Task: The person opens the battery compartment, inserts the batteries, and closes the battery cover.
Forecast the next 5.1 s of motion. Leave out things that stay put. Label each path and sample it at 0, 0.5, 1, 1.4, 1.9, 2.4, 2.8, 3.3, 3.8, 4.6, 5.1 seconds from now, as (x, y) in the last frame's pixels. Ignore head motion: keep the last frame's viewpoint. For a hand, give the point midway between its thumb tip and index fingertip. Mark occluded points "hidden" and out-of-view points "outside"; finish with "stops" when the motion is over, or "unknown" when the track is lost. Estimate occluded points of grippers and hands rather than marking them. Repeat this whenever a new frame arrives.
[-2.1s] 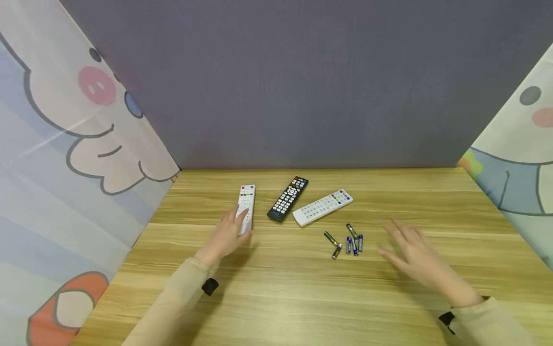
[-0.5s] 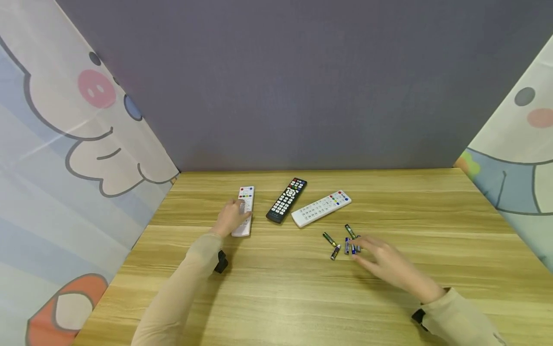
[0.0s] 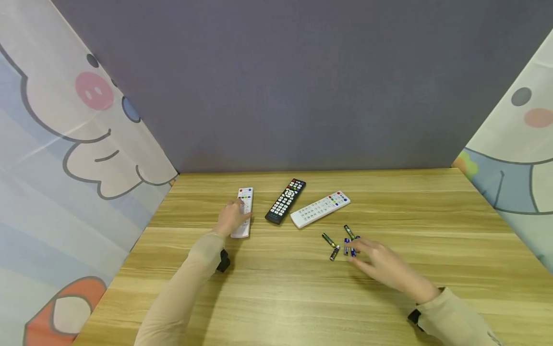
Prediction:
white remote control with QR label: (244, 212) (244, 213) (253, 213) (261, 213) (271, 215) (282, 220) (286, 223) (289, 225) (291, 226) (292, 233) (294, 237)
left hand: (244, 211) (244, 211) (251, 209) (257, 209) (266, 213) (275, 219) (281, 224) (284, 228) (287, 229) (271, 222) (266, 218)
right hand: (349, 256) (346, 256) (340, 258) (333, 259) (320, 258) (314, 255) (313, 253) (311, 254) (310, 255) (315, 259) (318, 265)

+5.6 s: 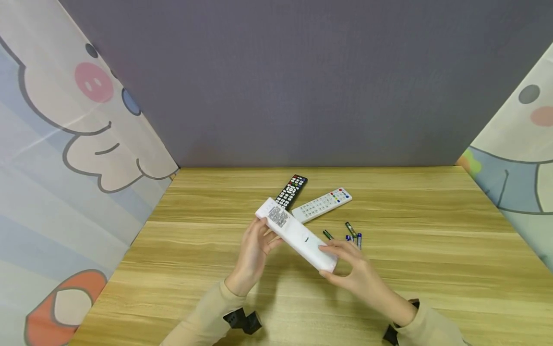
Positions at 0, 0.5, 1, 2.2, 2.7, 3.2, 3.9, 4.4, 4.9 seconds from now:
white battery cover: (320, 254) (320, 254) (320, 254) (322, 259) (323, 262) (326, 258) (326, 253) (331, 241) (353, 237)
left hand: (267, 216) (272, 218) (272, 220) (278, 220) (281, 222) (279, 220) (276, 220) (274, 221) (269, 221)
right hand: (321, 268) (320, 266) (318, 265) (310, 264) (313, 268) (316, 260) (321, 256) (330, 245) (353, 237)

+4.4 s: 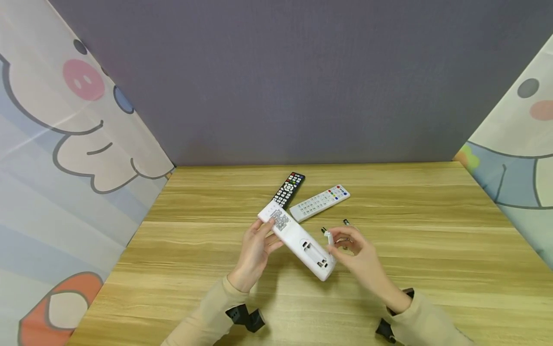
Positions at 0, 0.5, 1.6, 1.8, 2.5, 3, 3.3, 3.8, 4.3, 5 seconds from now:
white remote control with QR label: (297, 240) (290, 240) (274, 237) (272, 236) (277, 238) stops
white battery cover: (330, 240) (352, 236) (398, 238) (400, 238) (400, 239) (398, 240) (403, 241) stops
left hand: (272, 220) (266, 220) (248, 219) (247, 219) (252, 219) stops
right hand: (329, 245) (352, 236) (396, 236) (397, 237) (395, 239) (394, 239) (388, 234) (374, 233) (366, 235) (360, 236)

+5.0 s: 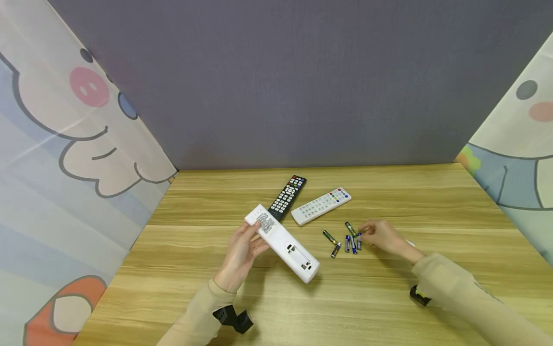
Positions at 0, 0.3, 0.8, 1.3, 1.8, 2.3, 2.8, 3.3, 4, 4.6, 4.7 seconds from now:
white remote control with QR label: (283, 243) (283, 243) (283, 243) (283, 244) (285, 244) (287, 245) (291, 245) (295, 245) stops
blue and silver battery: (359, 241) (359, 241) (362, 239) (363, 235) (358, 233) (347, 236) (336, 240) (326, 247) (318, 257) stops
left hand: (258, 224) (258, 225) (259, 225) (259, 225) (261, 225) (263, 225) (267, 224) (271, 223) stops
right hand: (362, 238) (360, 240) (362, 240) (365, 234) (359, 231) (347, 234) (335, 240) (325, 247) (314, 255) (312, 261) (312, 261)

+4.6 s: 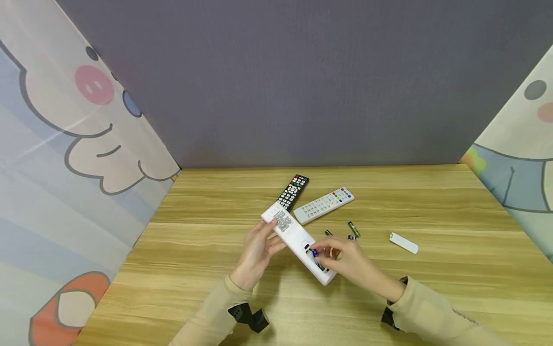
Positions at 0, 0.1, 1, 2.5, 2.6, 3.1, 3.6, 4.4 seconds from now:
blue and silver battery: (319, 260) (319, 260) (315, 262) (314, 267) (314, 267) (311, 264) (309, 262) (304, 262)
right hand: (314, 260) (314, 261) (315, 278) (314, 283) (313, 283) (314, 283) (321, 276) (342, 256)

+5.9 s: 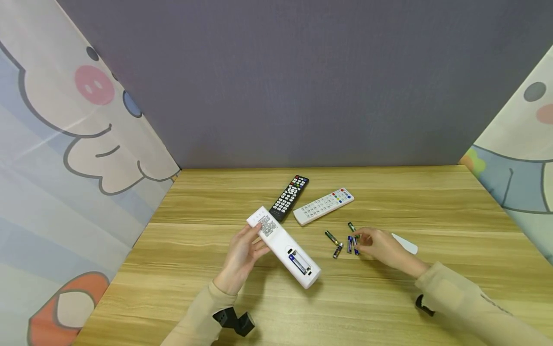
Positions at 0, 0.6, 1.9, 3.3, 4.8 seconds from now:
white remote control with QR label: (283, 247) (285, 247) (286, 247) (290, 247) (294, 243)
blue and silver battery: (297, 264) (299, 264) (300, 264) (304, 263) (311, 260)
blue and silver battery: (355, 246) (354, 244) (356, 240) (337, 246) (321, 255)
right hand: (358, 244) (355, 245) (358, 241) (338, 248) (320, 264)

